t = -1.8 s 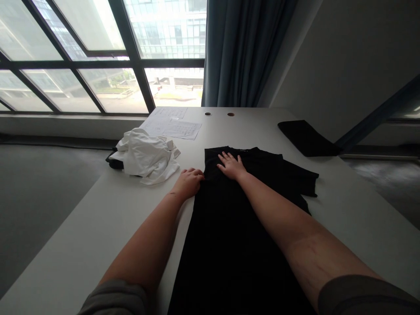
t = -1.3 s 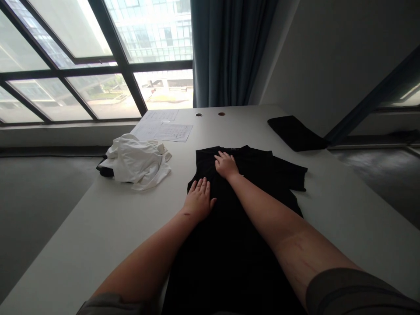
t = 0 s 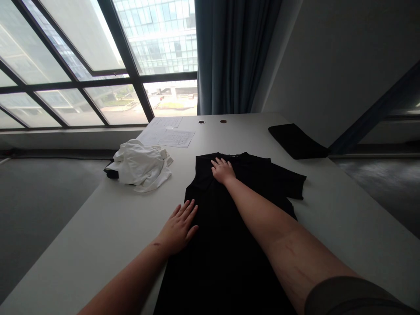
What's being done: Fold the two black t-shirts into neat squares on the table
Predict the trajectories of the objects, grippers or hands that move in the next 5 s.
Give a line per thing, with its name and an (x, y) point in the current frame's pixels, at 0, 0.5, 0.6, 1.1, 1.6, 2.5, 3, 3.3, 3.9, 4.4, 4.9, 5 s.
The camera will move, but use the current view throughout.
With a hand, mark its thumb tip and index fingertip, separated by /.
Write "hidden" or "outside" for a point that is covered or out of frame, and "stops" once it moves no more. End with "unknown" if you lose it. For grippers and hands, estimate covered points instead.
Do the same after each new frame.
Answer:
black t-shirt with white LIFE print: (227, 226) (227, 230) (227, 232) (236, 237) (232, 237) (233, 238) (232, 237) (231, 236) (234, 236) (237, 238) stops
left hand: (197, 226)/(200, 206) (181, 227)/(187, 210) (181, 221)/(185, 205) (177, 209)/(181, 200) (177, 208)/(180, 200) (181, 194)/(181, 188) (181, 194)/(181, 188) (181, 194)/(181, 188) (182, 194)/(181, 188) (195, 191)/(198, 187) (291, 203)/(282, 188) (292, 206)/(283, 191)
right hand: (213, 167)/(212, 161) (217, 165)/(214, 162) (217, 165)/(214, 161) (266, 170)/(262, 167) (298, 186)/(298, 181) (298, 185)/(297, 183) (295, 178)/(302, 180) (300, 176)/(302, 176) (294, 177)/(291, 169) (295, 181)/(295, 166) (294, 176)/(298, 160) (293, 175)/(296, 159)

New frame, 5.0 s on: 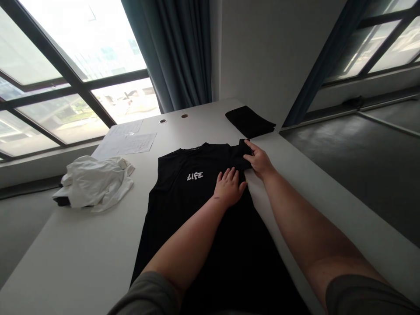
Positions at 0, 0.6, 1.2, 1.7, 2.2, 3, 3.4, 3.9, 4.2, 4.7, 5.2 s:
left hand: (245, 183)/(238, 172) (250, 192)/(255, 190) (209, 180)/(207, 171) (214, 183)/(213, 173) (211, 181)/(211, 171) (212, 181)/(210, 171) (211, 181)/(210, 171) (214, 185)/(216, 174) (224, 170)/(223, 168) (230, 155)/(225, 147) (224, 150)/(226, 144)
right hand: (242, 155)/(244, 140) (238, 155)/(235, 140) (214, 183)/(207, 167) (229, 163)/(222, 158) (225, 162)/(219, 155) (224, 156)/(225, 145) (239, 177)/(235, 166) (239, 183)/(232, 174) stops

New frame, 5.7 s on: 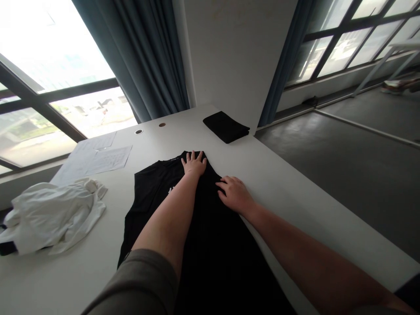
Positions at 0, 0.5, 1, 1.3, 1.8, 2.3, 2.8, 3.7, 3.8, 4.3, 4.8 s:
black t-shirt with white LIFE print: (192, 234) (193, 234) (191, 238) (192, 243) (190, 246) stops
left hand: (206, 158)/(201, 152) (201, 161)/(200, 155) (160, 242)/(165, 221) (158, 241)/(162, 221) (158, 243)/(161, 224) (158, 243)/(161, 224) (158, 243)/(161, 224) (139, 225)/(136, 214) (139, 219)/(138, 210) (140, 214)/(140, 213) (145, 207)/(144, 210)
right hand: (220, 191)/(216, 184) (220, 190)/(216, 185) (217, 190)/(215, 180) (213, 200)/(208, 187) (217, 192)/(210, 182) (217, 193)/(211, 186) (223, 185)/(220, 187) (223, 185)/(220, 186) (223, 185)/(220, 186) (222, 185)/(219, 186) (206, 197)/(203, 199)

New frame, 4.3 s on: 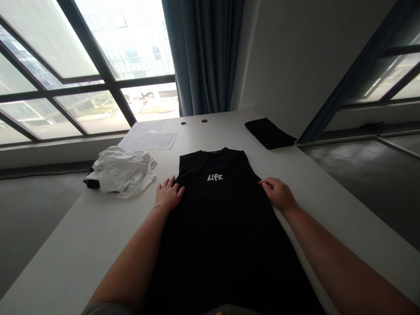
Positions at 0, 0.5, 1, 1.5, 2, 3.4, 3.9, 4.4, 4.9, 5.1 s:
left hand: (183, 189)/(180, 188) (187, 184)/(183, 187) (186, 184)/(185, 180) (188, 189)/(188, 184) (190, 192)/(191, 182) (185, 185)/(182, 187) (195, 194)/(196, 183) (201, 200)/(198, 186) (191, 193)/(184, 182) (185, 196)/(180, 185)
right hand: (263, 183)/(258, 184) (246, 190)/(241, 191) (248, 190)/(244, 191) (246, 192)/(241, 193) (196, 166)/(192, 166) stops

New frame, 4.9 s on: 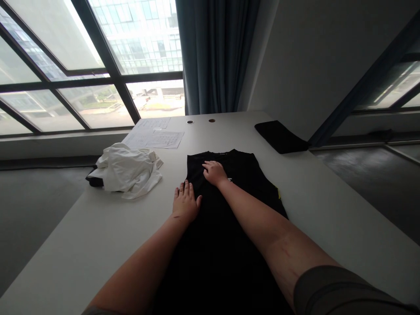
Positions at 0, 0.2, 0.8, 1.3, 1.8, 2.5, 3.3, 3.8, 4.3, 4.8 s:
black t-shirt with white LIFE print: (227, 227) (227, 227) (226, 227) (227, 230) (227, 231) (230, 234) (235, 232) stops
left hand: (199, 196)/(192, 183) (193, 199)/(188, 186) (179, 212)/(174, 199) (193, 220)/(195, 202) (183, 207)/(185, 195) (183, 205)/(185, 193) (251, 192)/(250, 181) stops
right hand: (205, 170)/(202, 165) (206, 169)/(202, 166) (203, 170)/(201, 166) (204, 169)/(202, 166) (205, 168)/(202, 166) (285, 187)/(275, 185) (269, 199)/(265, 190) (273, 198)/(266, 188) (265, 191)/(266, 190) (270, 194)/(265, 192)

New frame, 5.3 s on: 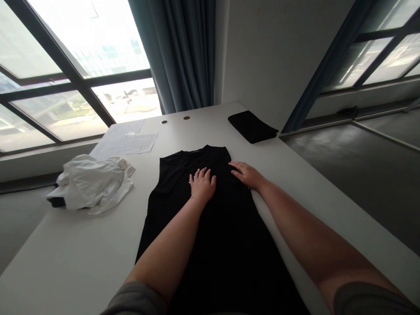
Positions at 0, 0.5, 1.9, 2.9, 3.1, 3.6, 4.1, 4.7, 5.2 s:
black t-shirt with white LIFE print: (208, 227) (208, 224) (208, 224) (207, 221) (207, 221) (205, 216) stops
left hand: (214, 177)/(212, 170) (210, 174)/(209, 169) (214, 178)/(207, 169) (185, 156)/(180, 151) (184, 155)/(179, 150) (196, 158)/(195, 151) (197, 155)/(196, 149) (196, 155)/(194, 147) (196, 153)/(194, 145)
right hand: (232, 171)/(228, 165) (225, 164)/(222, 156) (223, 162)/(220, 154) (221, 160)/(218, 152) stops

